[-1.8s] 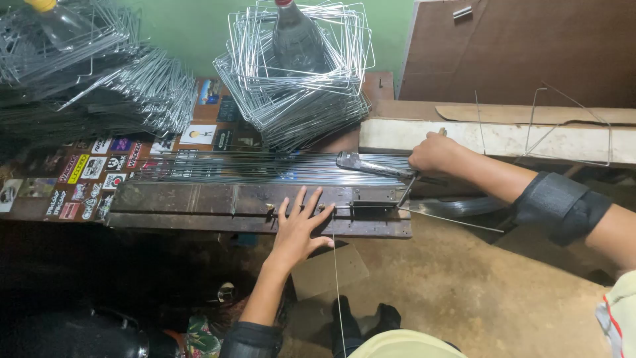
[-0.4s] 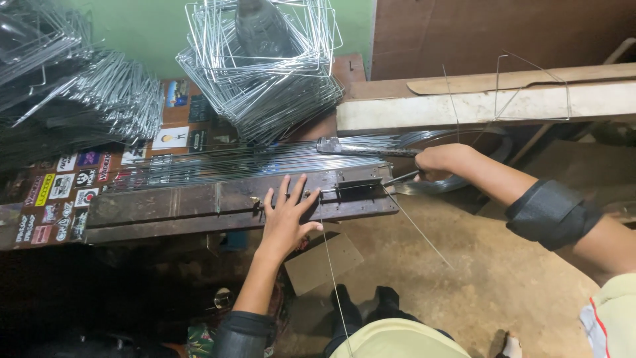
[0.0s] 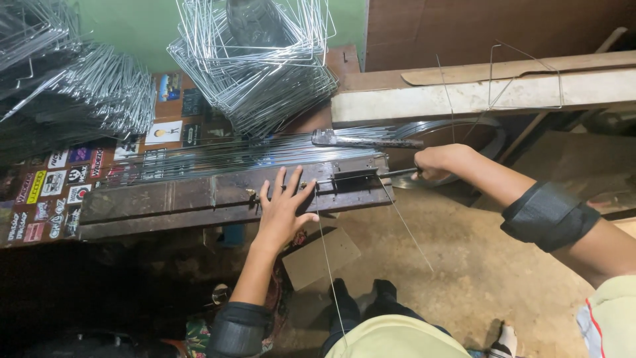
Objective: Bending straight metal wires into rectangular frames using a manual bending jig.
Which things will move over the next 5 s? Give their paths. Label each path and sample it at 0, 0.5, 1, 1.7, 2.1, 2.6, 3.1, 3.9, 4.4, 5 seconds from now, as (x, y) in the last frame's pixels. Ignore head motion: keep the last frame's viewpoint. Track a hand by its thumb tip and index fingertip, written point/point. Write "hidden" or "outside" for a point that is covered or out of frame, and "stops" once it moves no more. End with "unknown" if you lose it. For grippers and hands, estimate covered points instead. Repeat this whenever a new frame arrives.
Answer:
metal bending lever tool: (411, 171) (411, 177) (409, 182) (409, 180) (411, 173) (383, 195) (386, 194) (330, 178) (338, 168) (380, 172)
thin bent metal wire: (348, 178) (346, 177) (346, 176) (345, 178) (344, 179) (345, 181) (339, 177) (273, 151) (243, 141) (272, 223)
left hand: (318, 222)/(314, 182) (317, 223)/(313, 182) (316, 221)/(312, 181) (314, 222)/(312, 183) (311, 227)/(311, 182) (311, 215)/(309, 183) (312, 207)/(306, 182) (245, 170)/(253, 162) (218, 167)/(224, 163) (270, 228)/(270, 213)
right hand: (415, 180)/(431, 174) (412, 186)/(426, 185) (414, 190)/(426, 192) (416, 187)/(426, 189) (413, 179)/(416, 178) (378, 211)/(381, 219) (372, 212)/(376, 215) (315, 201)/(310, 199) (326, 193)/(324, 184) (374, 182)/(381, 176)

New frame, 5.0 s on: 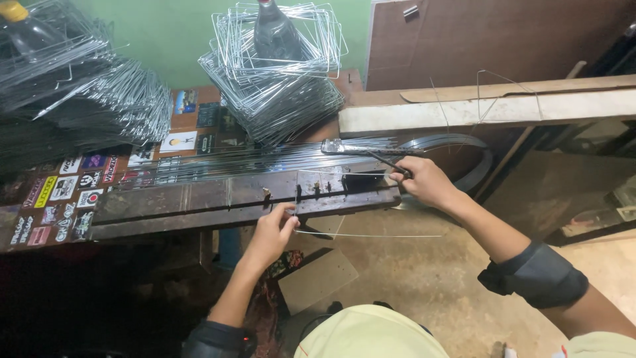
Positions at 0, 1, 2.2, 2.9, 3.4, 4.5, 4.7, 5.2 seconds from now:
metal bending lever tool: (396, 167) (396, 161) (393, 160) (417, 157) (420, 154) (410, 153) (405, 155) (395, 154)
thin bent metal wire: (296, 214) (302, 220) (306, 218) stops
left hand: (295, 219)/(293, 206) (297, 220)/(290, 200) (307, 209)/(300, 187) (306, 220)/(301, 188) stops
right hand: (391, 176)/(396, 171) (400, 173)/(395, 170) (394, 174)/(397, 170) (423, 165)/(422, 162) (429, 163)/(434, 152) (420, 148)/(420, 141) (421, 144)/(423, 141) (403, 137)/(406, 138)

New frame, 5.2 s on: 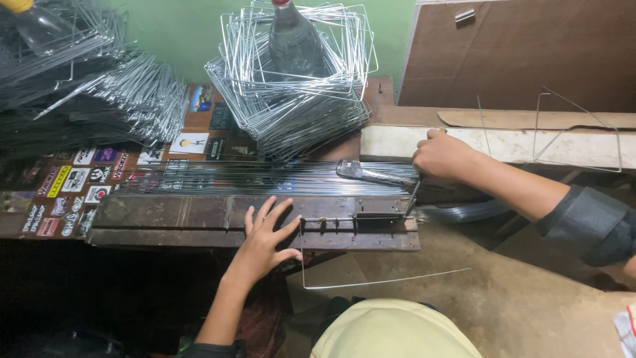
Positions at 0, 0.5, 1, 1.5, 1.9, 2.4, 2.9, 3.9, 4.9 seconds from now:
metal bending lever tool: (416, 185) (405, 178) (415, 187) (425, 191) (431, 198) (437, 205) (439, 209) (439, 223) (450, 215)
thin bent metal wire: (302, 255) (302, 254) (303, 255) (303, 252) (302, 251) (301, 249) (302, 246) stops
right hand: (429, 168)/(434, 169) (406, 165)/(411, 166) (429, 175)/(426, 172) (443, 184)/(444, 181) (446, 193)/(451, 189) (452, 209)/(464, 205) (466, 210)/(474, 207) (461, 235)/(469, 237) (456, 218)/(470, 223)

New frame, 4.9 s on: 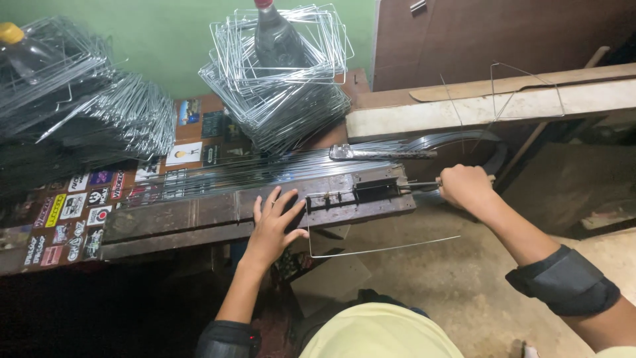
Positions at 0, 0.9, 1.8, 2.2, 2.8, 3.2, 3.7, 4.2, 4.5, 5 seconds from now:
metal bending lever tool: (435, 183) (440, 225) (449, 184) (428, 185) (421, 185) (420, 177) (417, 176) (416, 176) (413, 174) (414, 170)
thin bent metal wire: (309, 229) (312, 229) (292, 187) (298, 231) (303, 225) (310, 230) stops
left hand: (307, 236)/(302, 203) (312, 231)/(303, 200) (294, 201)/(298, 191) (298, 230)/(297, 208) (303, 243)/(300, 217) (309, 248)/(300, 218) (294, 231)/(292, 213) (306, 228)/(301, 204) stops
right hand: (441, 184)/(453, 187) (435, 233)/(438, 231) (436, 170)/(438, 169) (419, 177)/(427, 179) (421, 183)/(422, 182) (422, 180)/(425, 177) (409, 182)/(423, 179) (407, 182)/(419, 178) stops

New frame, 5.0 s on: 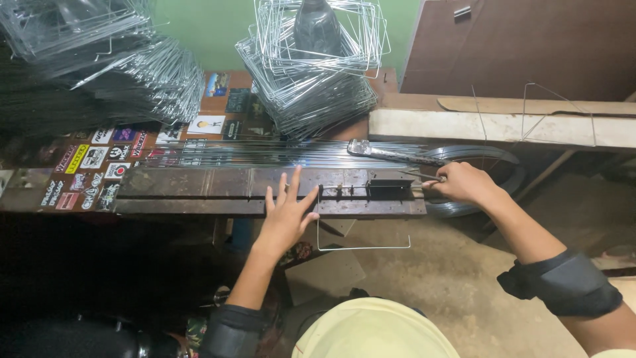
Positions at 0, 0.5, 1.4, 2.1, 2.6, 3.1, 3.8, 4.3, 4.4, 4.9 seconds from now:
metal bending lever tool: (433, 177) (432, 180) (450, 171) (436, 171) (424, 165) (413, 162) (422, 171) (430, 177) (431, 179) (434, 184)
right hand: (425, 186)/(440, 182) (427, 189)/(439, 186) (457, 179)/(460, 169) (450, 171)/(450, 161) (435, 149)/(441, 149) (416, 151)/(420, 150) (435, 161)/(430, 159) (447, 173)/(446, 170) (448, 173)/(448, 171) (449, 186)/(453, 185)

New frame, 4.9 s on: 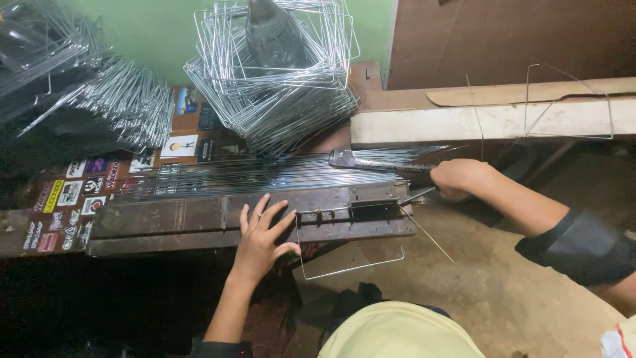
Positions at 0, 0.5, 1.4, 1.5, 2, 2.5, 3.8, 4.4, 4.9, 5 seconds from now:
metal bending lever tool: (429, 190) (433, 197) (434, 208) (435, 208) (434, 212) (445, 197) (382, 223) (391, 218) (404, 202) (398, 211)
thin bent metal wire: (300, 247) (299, 244) (298, 241) (299, 241) (299, 242) (297, 247) (297, 247) (316, 251) (320, 255) (325, 255)
left hand: (300, 251)/(294, 214) (299, 252)/(293, 214) (297, 250)/(292, 213) (299, 251)/(293, 213) (298, 252)/(293, 214) (298, 255)/(292, 215) (293, 248)/(295, 240) (317, 260)/(314, 253) (323, 268)/(320, 264) (328, 268)/(324, 262)
right hand: (446, 192)/(450, 189) (448, 205)/(456, 205) (454, 223)/(463, 227) (454, 222)/(462, 227) (448, 221)/(459, 225) (461, 194)/(466, 192) (388, 233)/(381, 222) (396, 225)/(395, 214) (405, 207)/(409, 198) (403, 217)/(401, 203)

